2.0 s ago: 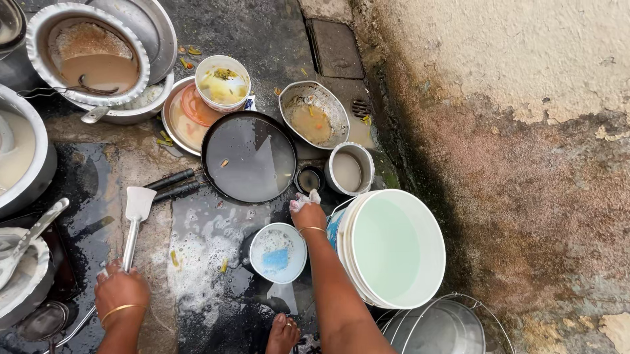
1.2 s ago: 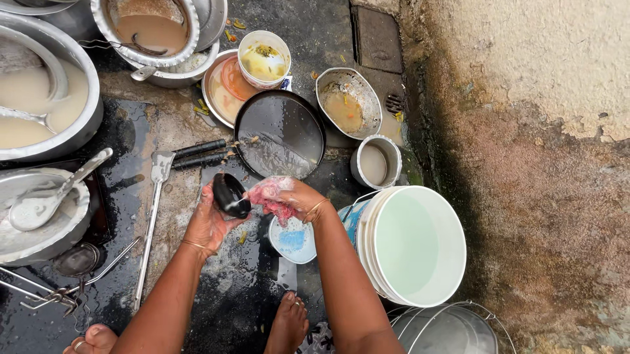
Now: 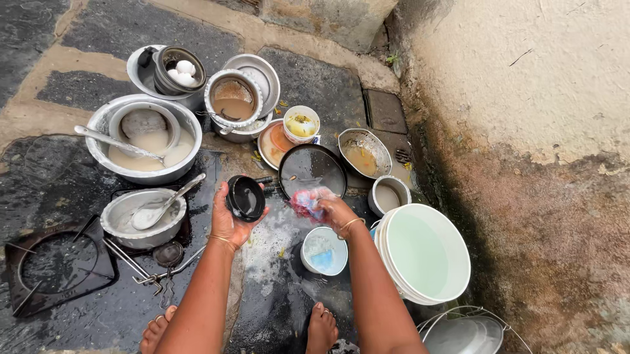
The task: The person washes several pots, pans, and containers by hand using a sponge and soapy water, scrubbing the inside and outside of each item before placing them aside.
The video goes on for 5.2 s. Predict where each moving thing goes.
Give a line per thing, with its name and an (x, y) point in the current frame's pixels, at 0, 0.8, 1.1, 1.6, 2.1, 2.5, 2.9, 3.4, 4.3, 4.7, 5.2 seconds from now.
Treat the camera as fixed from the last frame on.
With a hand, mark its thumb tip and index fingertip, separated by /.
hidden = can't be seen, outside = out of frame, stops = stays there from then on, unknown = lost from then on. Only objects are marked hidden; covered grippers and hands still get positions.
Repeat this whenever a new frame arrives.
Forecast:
small black bowl: (246, 199) (277, 207) (280, 211) (289, 207) (297, 202) (292, 208) (281, 208) hidden hidden (161, 216) (161, 216)
pink and blue scrubber: (307, 204) (286, 192) (294, 193) (309, 183) (312, 178) (317, 192) (293, 188) (332, 221) (363, 213) (364, 203) (356, 203)
small aluminium pot with blackened base: (390, 197) (390, 197) (390, 197) (390, 197) (390, 197) (390, 197) (390, 197) (390, 197) (386, 197) (372, 197) (320, 182)
left hand: (222, 182)/(246, 176) (259, 186)/(280, 168) (262, 183)/(270, 179) (291, 195)/(300, 198) (284, 192)/(287, 195) (267, 179)/(277, 200) (259, 189)/(275, 208) (254, 184)/(237, 192) (255, 271)/(253, 245) (249, 258)/(253, 231) (274, 209)/(267, 211)
right hand: (315, 209)/(312, 203) (277, 212)/(280, 200) (280, 205)/(281, 210) (294, 184)/(290, 177) (317, 159)/(301, 172) (309, 178)/(302, 179) (280, 194)/(284, 193) (335, 210)/(332, 213) (349, 210)/(361, 208) (361, 202)/(364, 203) (356, 186)/(353, 191)

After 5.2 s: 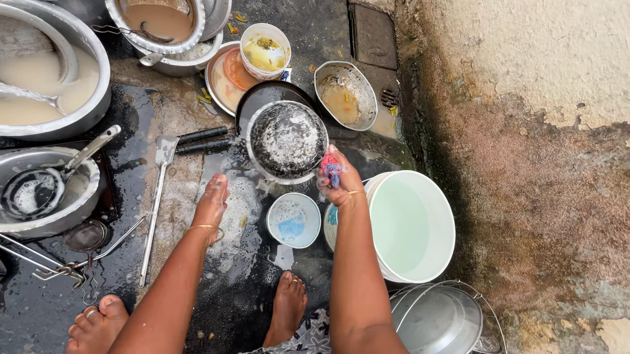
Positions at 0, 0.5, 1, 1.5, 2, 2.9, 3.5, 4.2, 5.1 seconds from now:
pink and blue scrubber: (332, 170) (290, 207) (287, 208) (238, 205) (228, 231) (235, 214) (236, 209) (237, 202) (364, 151)
small aluminium pot with blackened base: (287, 142) (222, 199) (223, 216) (214, 209) (215, 207) (216, 215) (227, 210) (208, 220) (311, 210)
left hand: (224, 176)/(218, 173) (209, 178)/(203, 179) (223, 210)/(226, 177) (221, 199)/(231, 168) (216, 208)/(236, 180) (216, 209)/(234, 189) (232, 205)/(235, 191) (218, 227)/(198, 205) (269, 169)/(288, 168)
right hand: (333, 148)/(329, 155) (281, 208)/(296, 210) (273, 229)/(283, 230) (238, 204)/(235, 191) (225, 253)/(221, 238) (226, 244)/(211, 230) (202, 225)/(200, 214) (240, 192)/(234, 190) (353, 152)/(338, 137)

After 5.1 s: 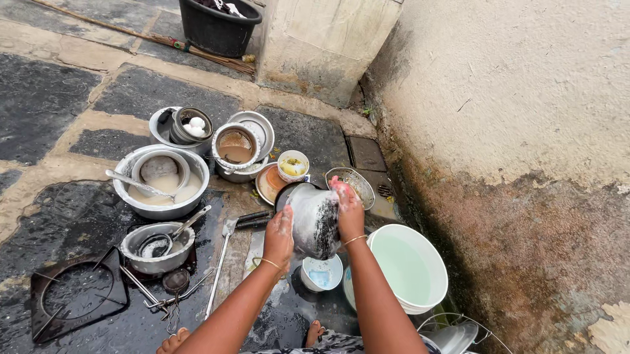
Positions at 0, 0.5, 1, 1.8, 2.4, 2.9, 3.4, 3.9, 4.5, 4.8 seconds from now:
pink and blue scrubber: (338, 189) (320, 208) (297, 202) (287, 242) (323, 276) (319, 278) (318, 279) (311, 278) stops
small aluminium pot with blackened base: (313, 222) (294, 234) (277, 220) (257, 197) (161, 229) stops
tea-stained aluminium pot: (235, 146) (235, 146) (235, 146) (235, 146) (235, 146) (235, 146) (237, 138) (256, 152) (245, 263) (251, 259)
left hand: (289, 209)/(301, 212) (314, 250)/(307, 242) (277, 226)/(277, 226) (286, 221)/(271, 215) (229, 219)/(218, 204) (232, 190)/(224, 172) (236, 171)/(233, 163) (251, 189)/(255, 186) (244, 295)/(246, 291) (232, 269)/(243, 253)
right hand: (331, 189)/(323, 185) (313, 205)/(307, 204) (292, 206)/(292, 194) (289, 221)/(280, 228) (321, 260)/(318, 271) (311, 289)/(320, 270) (310, 287)/(319, 269) (305, 291)/(313, 273) (311, 291)/(305, 278) (310, 287)/(305, 275)

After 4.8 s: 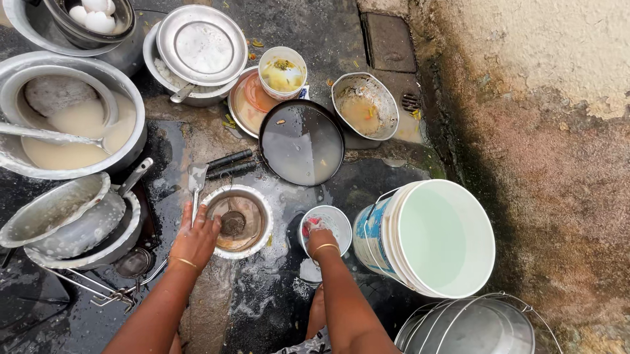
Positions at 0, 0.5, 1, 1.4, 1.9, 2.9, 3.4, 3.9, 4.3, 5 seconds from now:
pink and blue scrubber: (312, 226) (314, 225) (309, 224) (309, 226) (315, 234) (318, 224) (320, 219) (333, 233) (291, 206) (245, 206)
tea-stained aluminium pot: (234, 221) (234, 221) (234, 221) (234, 221) (235, 221) hidden hidden (239, 194) (241, 199) (247, 193)
small tea strainer with wire handle: (231, 223) (237, 220) (224, 215) (258, 199) (326, 207) stops
left hand: (210, 235)/(223, 211) (234, 217)/(248, 198) (211, 217)/(199, 220) (237, 203)/(233, 206) (232, 255)/(236, 254) unknown
right hand: (311, 238)/(305, 221) (313, 241)/(308, 221) (307, 241)/(303, 221) (307, 240)/(303, 221) (311, 247)/(316, 229) (304, 214)/(312, 212) (305, 230)/(315, 204) (326, 228)/(338, 239) (295, 198)/(291, 188) (247, 220)/(244, 192)

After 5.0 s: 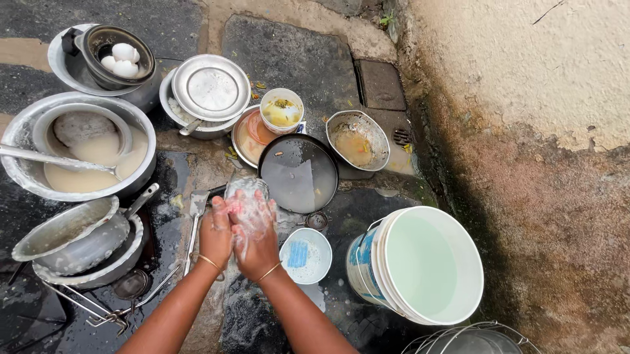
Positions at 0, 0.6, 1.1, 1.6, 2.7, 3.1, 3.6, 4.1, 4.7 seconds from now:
pink and blue scrubber: (244, 206) (247, 210) (229, 217) (226, 214) (300, 248) (313, 244) (320, 245) (314, 248) (319, 254)
tea-stained aluminium pot: (246, 202) (247, 208) (232, 211) (232, 204) (248, 245) (241, 249) (244, 246) (246, 257) (245, 255)
left hand: (219, 200)/(231, 215) (227, 196)/(232, 218) (205, 195)/(230, 209) (194, 190)/(221, 194) (250, 231)/(244, 231) (257, 251)/(251, 250) (235, 246)/(240, 208) (248, 245)/(257, 222) (239, 243)/(254, 218)
right hand: (245, 218)/(243, 194) (231, 238)/(241, 206) (223, 242)/(225, 214) (219, 244)/(222, 214) (306, 233)/(297, 238) (292, 258)/(306, 245) (312, 256)/(319, 250) (309, 262)/(312, 252) (304, 242)/(321, 241)

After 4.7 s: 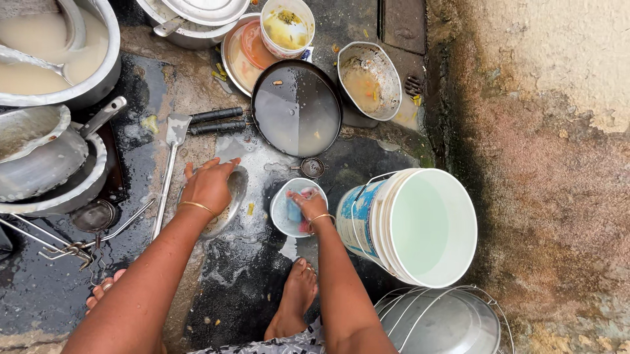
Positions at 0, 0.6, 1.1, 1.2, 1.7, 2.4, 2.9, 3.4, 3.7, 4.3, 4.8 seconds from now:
pink and blue scrubber: (303, 208) (256, 207) (235, 214) (227, 214) (231, 217) (236, 220) (249, 189) hidden hidden hidden hidden
left hand: (217, 187)/(238, 160) (225, 184)/(242, 157) (226, 178)/(234, 151) (230, 180)/(237, 153) (230, 188)/(260, 169) (239, 191)/(255, 166) (235, 189)/(255, 165) (238, 186)/(255, 165) (233, 190)/(256, 167) (226, 184)/(253, 165) (231, 190)/(253, 174)
right hand: (290, 194)/(307, 195) (266, 186)/(253, 184) (236, 193)/(230, 186) (237, 194)/(230, 184) (208, 224)/(204, 209) (240, 197)/(233, 200) (239, 213)/(242, 211) (234, 209)/(237, 203) (229, 219)/(230, 216) (220, 227)/(216, 227) (239, 209)/(238, 201)

